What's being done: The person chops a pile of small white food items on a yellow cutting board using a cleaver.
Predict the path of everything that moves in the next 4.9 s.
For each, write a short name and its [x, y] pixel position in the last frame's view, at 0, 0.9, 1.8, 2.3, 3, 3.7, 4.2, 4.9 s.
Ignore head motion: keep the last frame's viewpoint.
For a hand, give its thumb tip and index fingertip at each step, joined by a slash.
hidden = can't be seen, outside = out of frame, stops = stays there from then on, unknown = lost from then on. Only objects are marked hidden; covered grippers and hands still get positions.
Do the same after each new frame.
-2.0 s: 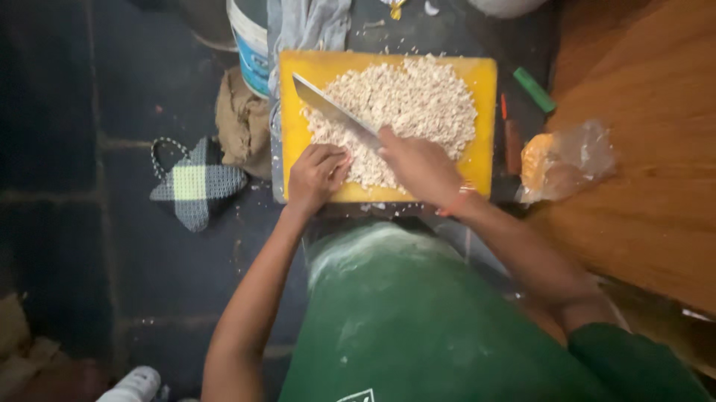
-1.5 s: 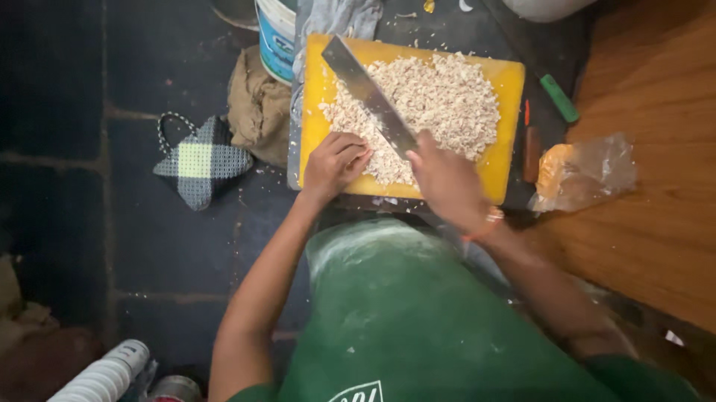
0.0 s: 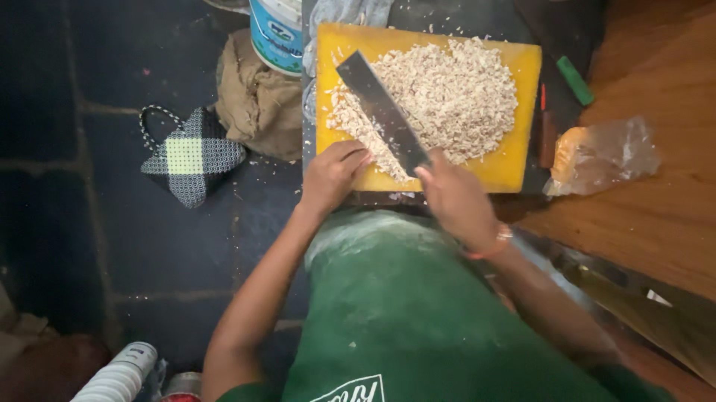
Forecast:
steel cleaver: [389, 123] [369, 117] [373, 111] [430, 127] [531, 123] [427, 89] [442, 131] [465, 133]
pile of chopped white food: [431, 103] [431, 103] [431, 103] [438, 115] [405, 120] [406, 138] [396, 144] [419, 150]
left hand: [370, 162]/[368, 156] [361, 163]/[359, 158] [356, 156]/[360, 146] [353, 129]/[351, 99] [366, 96]/[338, 38] [395, 106]/[392, 93] [350, 92]/[343, 75] [435, 130]/[435, 103]
right hand: [415, 172]/[424, 150] [389, 156]/[401, 142] [396, 164]/[406, 155] [441, 175]/[451, 159] [531, 156]/[525, 161] [461, 133]/[462, 117] [471, 176]/[471, 156] [472, 184]/[479, 161]

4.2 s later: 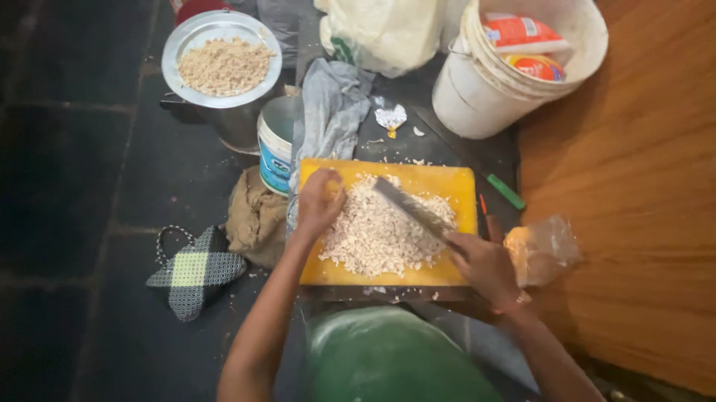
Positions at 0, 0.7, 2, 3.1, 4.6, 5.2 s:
steel cleaver: [421, 216] [442, 217] [463, 220] [465, 211] [472, 248] [477, 240]
pile of chopped white food: [386, 229] [407, 232] [393, 239] [393, 239] [398, 243] [395, 227]
left hand: [344, 190]/[337, 177] [415, 216]/[413, 194] [390, 156]/[400, 146] [384, 189]/[394, 186] [377, 208]/[383, 189] [360, 222]/[354, 193]
right hand: [451, 253]/[448, 235] [455, 260]/[458, 239] [484, 252]/[482, 242] [478, 242]/[484, 234] [480, 289]/[482, 276] [481, 277]/[480, 260]

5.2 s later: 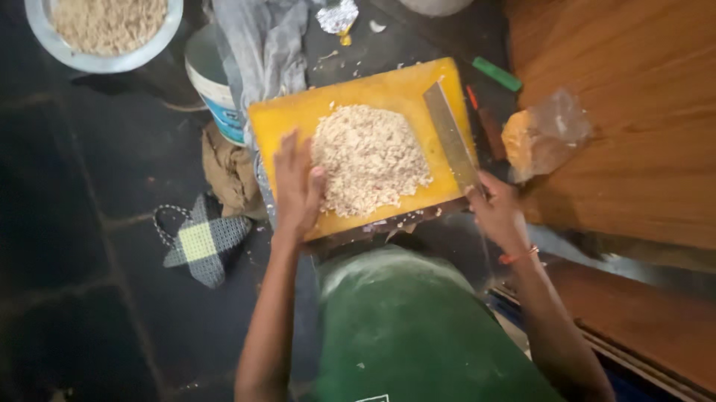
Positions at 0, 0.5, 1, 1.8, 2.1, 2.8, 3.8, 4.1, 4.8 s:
steel cleaver: [455, 147] [436, 130] [449, 128] [371, 209] [384, 207] [362, 174] [350, 209] [344, 187] [372, 170]
pile of chopped white food: [369, 159] [317, 132] [304, 134] [304, 134] [304, 134] [342, 131] [364, 164] [366, 157] [358, 151]
left hand: [321, 168]/[308, 138] [291, 139]/[261, 134] [390, 80]/[362, 62] [329, 247]/[328, 248] [352, 251]/[351, 248] [316, 192]/[300, 175] [356, 123]/[362, 90] [359, 146]/[379, 118] [358, 132]/[367, 102]
right hand: [466, 186]/[463, 168] [457, 171]/[446, 141] [466, 182]/[454, 149] [418, 195]/[389, 195] [438, 188]/[406, 187] [400, 171]/[410, 158] [379, 210]/[390, 204] [370, 188]/[383, 181] [415, 159]/[413, 152]

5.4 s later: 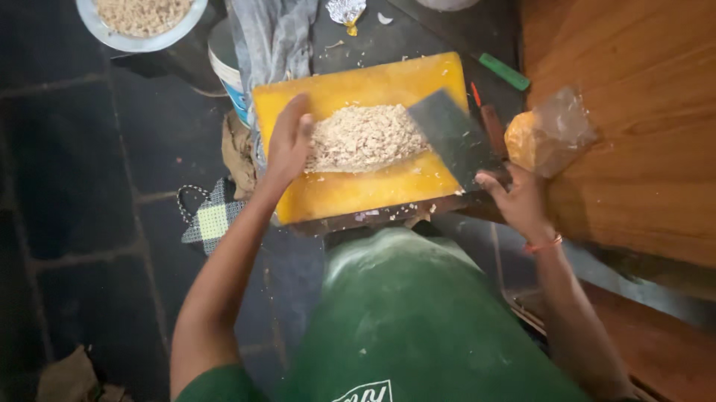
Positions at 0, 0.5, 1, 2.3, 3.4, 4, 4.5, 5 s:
steel cleaver: [459, 145] [422, 118] [405, 93] [384, 94] [364, 100] [370, 82] [377, 87] [373, 105]
pile of chopped white food: [365, 137] [373, 127] [354, 120] stops
left hand: [311, 119]/[306, 98] [339, 144]/[327, 107] [383, 140]/[371, 116] [379, 144]/[366, 120] [372, 159]/[364, 142] [359, 146]/[353, 138] [363, 146]/[357, 143] [366, 146]/[359, 143]
right hand: [481, 180]/[483, 172] [426, 161]/[438, 152] [413, 133]/[421, 112] [399, 130]/[405, 116] [386, 135]/[390, 126] [402, 123]/[407, 102] [394, 137]/[402, 123] [389, 132]/[398, 118]

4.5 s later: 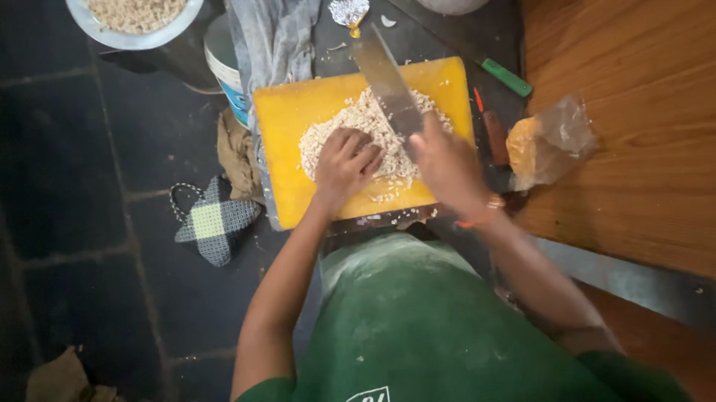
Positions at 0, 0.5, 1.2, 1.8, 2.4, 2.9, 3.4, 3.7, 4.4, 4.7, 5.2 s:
steel cleaver: [393, 95] [388, 113] [390, 95] [389, 101] [407, 85] [388, 103] [402, 110] [400, 101] [411, 89] [387, 102] [396, 87]
right hand: [410, 144]/[418, 130] [404, 139]/[413, 125] [406, 140]/[414, 122] [417, 129]/[423, 113] [420, 128]/[428, 119] [408, 128]/[418, 120] [423, 136]/[432, 122] [418, 128]/[428, 113] [431, 132]/[440, 116] [411, 138]/[418, 121] [420, 131]/[428, 111]

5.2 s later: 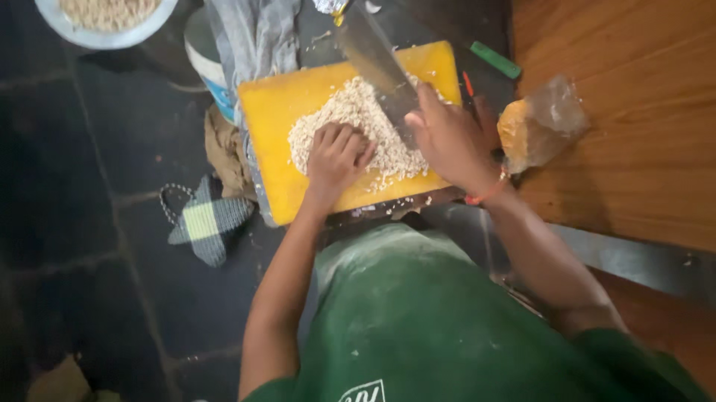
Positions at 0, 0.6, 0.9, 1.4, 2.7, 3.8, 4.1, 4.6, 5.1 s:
steel cleaver: [386, 80] [349, 110] [368, 93] [351, 96] [351, 109] [342, 118] [334, 125] [323, 113] [324, 128]
left hand: [372, 146]/[364, 146] [364, 172]/[363, 164] [363, 171]/[361, 164] [366, 173]/[365, 165] [363, 175]/[360, 165] [362, 175]/[357, 162] [342, 177]/[333, 159] [342, 172]/[336, 165] [340, 174]/[334, 168]
right hand: [412, 125]/[419, 104] [373, 139]/[377, 128] [396, 139]/[404, 122] [378, 140]/[382, 126] [379, 146]/[385, 133] [366, 144]/[370, 130] [354, 151]/[362, 138] [348, 145]/[354, 132] [351, 154]/[355, 139]

